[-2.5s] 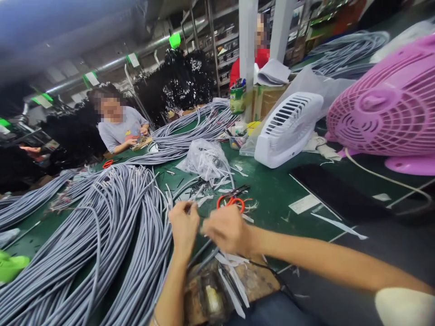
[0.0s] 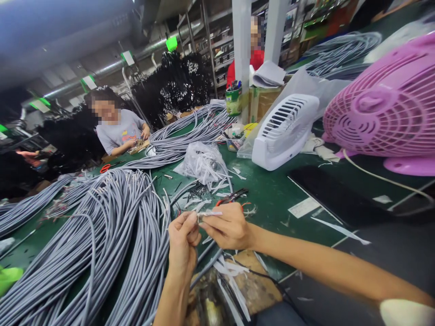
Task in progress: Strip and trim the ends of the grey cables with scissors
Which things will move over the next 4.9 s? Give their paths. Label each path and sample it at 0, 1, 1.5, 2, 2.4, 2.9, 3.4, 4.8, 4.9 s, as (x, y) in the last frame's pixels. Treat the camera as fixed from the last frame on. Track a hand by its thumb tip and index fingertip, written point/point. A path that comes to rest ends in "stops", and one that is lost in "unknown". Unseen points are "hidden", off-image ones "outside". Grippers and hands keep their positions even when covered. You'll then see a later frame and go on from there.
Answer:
grey cable with stripped end: (196, 216) (196, 208) (197, 209) (198, 208) (201, 210) (195, 209) (198, 208) (187, 206) (179, 204)
left hand: (201, 213)/(196, 222) (197, 209)/(198, 210) (199, 211)/(200, 209) (199, 211)/(199, 208) (203, 212)/(204, 212) (194, 206)/(197, 208) (198, 209)/(196, 210) (189, 205)/(192, 209) (186, 204)/(189, 209)
right hand: (204, 223)/(201, 226) (207, 204)/(211, 211) (208, 202)/(213, 212) (209, 204)/(215, 213) (208, 203)/(212, 217) (200, 215)/(203, 212) (206, 209)/(205, 214) (206, 236)/(208, 241) (205, 235)/(207, 241)

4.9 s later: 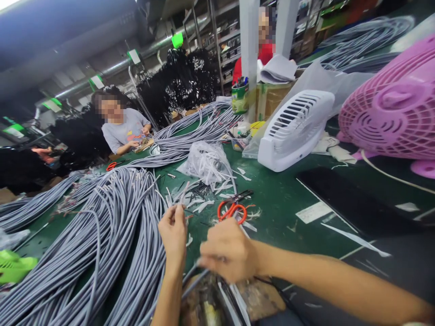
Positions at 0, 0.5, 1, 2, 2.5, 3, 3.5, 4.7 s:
grey cable with stripped end: (179, 206) (197, 213) (197, 212) (197, 213) (195, 212) (198, 210) (199, 212) (194, 214)
left hand: (185, 207)/(189, 212) (197, 214)/(199, 223) (197, 214)/(198, 223) (198, 214)/(197, 228) (198, 214)/(198, 226) (199, 211)/(198, 223) (201, 212)/(198, 226) (196, 215)/(195, 224)
right hand: (202, 242)/(206, 246) (206, 207)/(208, 217) (206, 210)/(207, 218) (205, 211)/(208, 222) (203, 209)/(203, 220) (199, 207)/(205, 221) (204, 211)/(206, 222) (206, 210)/(208, 217)

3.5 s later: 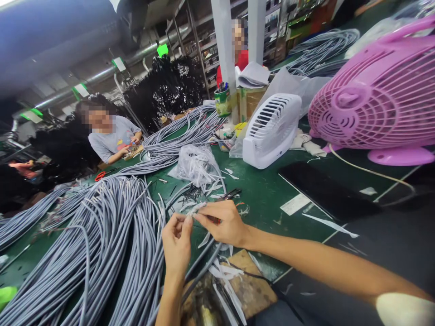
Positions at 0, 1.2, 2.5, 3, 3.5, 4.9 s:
left hand: (191, 215)/(190, 229) (186, 218)/(186, 228) (190, 215)/(195, 217) (190, 216)/(194, 217) (190, 217)/(195, 223) (191, 215)/(192, 222)
right hand: (194, 213)/(196, 224) (195, 213)/(198, 219) (197, 208)/(200, 216) (195, 211)/(200, 220) (195, 220)/(198, 230) (192, 215)/(196, 226)

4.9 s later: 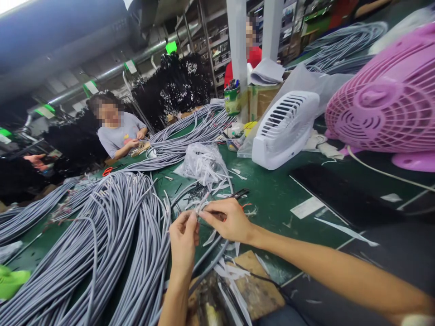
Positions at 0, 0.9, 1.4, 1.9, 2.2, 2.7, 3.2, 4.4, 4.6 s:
left hand: (199, 212)/(199, 219) (199, 212)/(199, 221) (198, 212)/(196, 222) (195, 213)/(196, 219) (200, 213)/(198, 224) (202, 215)/(195, 226) (198, 216)/(192, 226) (196, 209)/(194, 220) (189, 208)/(189, 220)
right hand: (200, 211)/(203, 223) (202, 214)/(204, 224) (198, 214)/(199, 223) (201, 210)/(203, 220) (203, 209)/(205, 220) (204, 214)/(205, 225) (203, 221)/(201, 228) (206, 252)/(208, 260) (205, 219)/(207, 230)

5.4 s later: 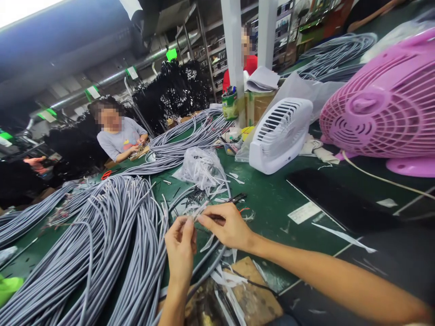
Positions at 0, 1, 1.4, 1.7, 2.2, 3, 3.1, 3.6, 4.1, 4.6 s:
grey cable with stripped end: (192, 217) (194, 221) (195, 214) (192, 217) (190, 220) (186, 223) (187, 221) (181, 219) (186, 216) (195, 218)
left hand: (193, 219)/(193, 228) (191, 216)/(195, 224) (195, 217)/(197, 214) (192, 217)/(195, 221) (182, 213)/(185, 225) (182, 211)/(183, 224) (177, 209)/(180, 223) (183, 222)/(166, 223) (190, 219)/(181, 216) (200, 224)/(196, 217)
right hand: (198, 217)/(201, 229) (197, 223)/(198, 225) (199, 216)/(197, 219) (200, 218)/(200, 227) (201, 220)/(201, 230) (199, 225)/(199, 233) (202, 210)/(203, 216) (206, 207)/(207, 209) (197, 222)/(199, 226) (198, 218)/(197, 218)

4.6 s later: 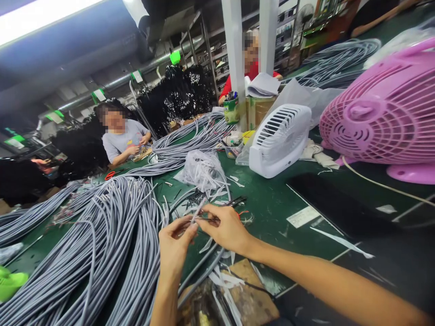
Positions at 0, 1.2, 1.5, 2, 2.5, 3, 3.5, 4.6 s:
left hand: (199, 224)/(195, 218) (192, 225)/(198, 226) (196, 225)/(199, 221) (194, 219)/(198, 229) (189, 215)/(189, 230) (199, 218)/(198, 212) (194, 214)/(194, 226) (191, 217)/(192, 217)
right hand: (197, 219)/(196, 219) (199, 217)/(199, 225) (202, 227)/(199, 233) (198, 218)/(192, 217) (196, 223)/(191, 223) (201, 213)/(195, 199) (197, 210)/(198, 217) (195, 234)/(189, 219)

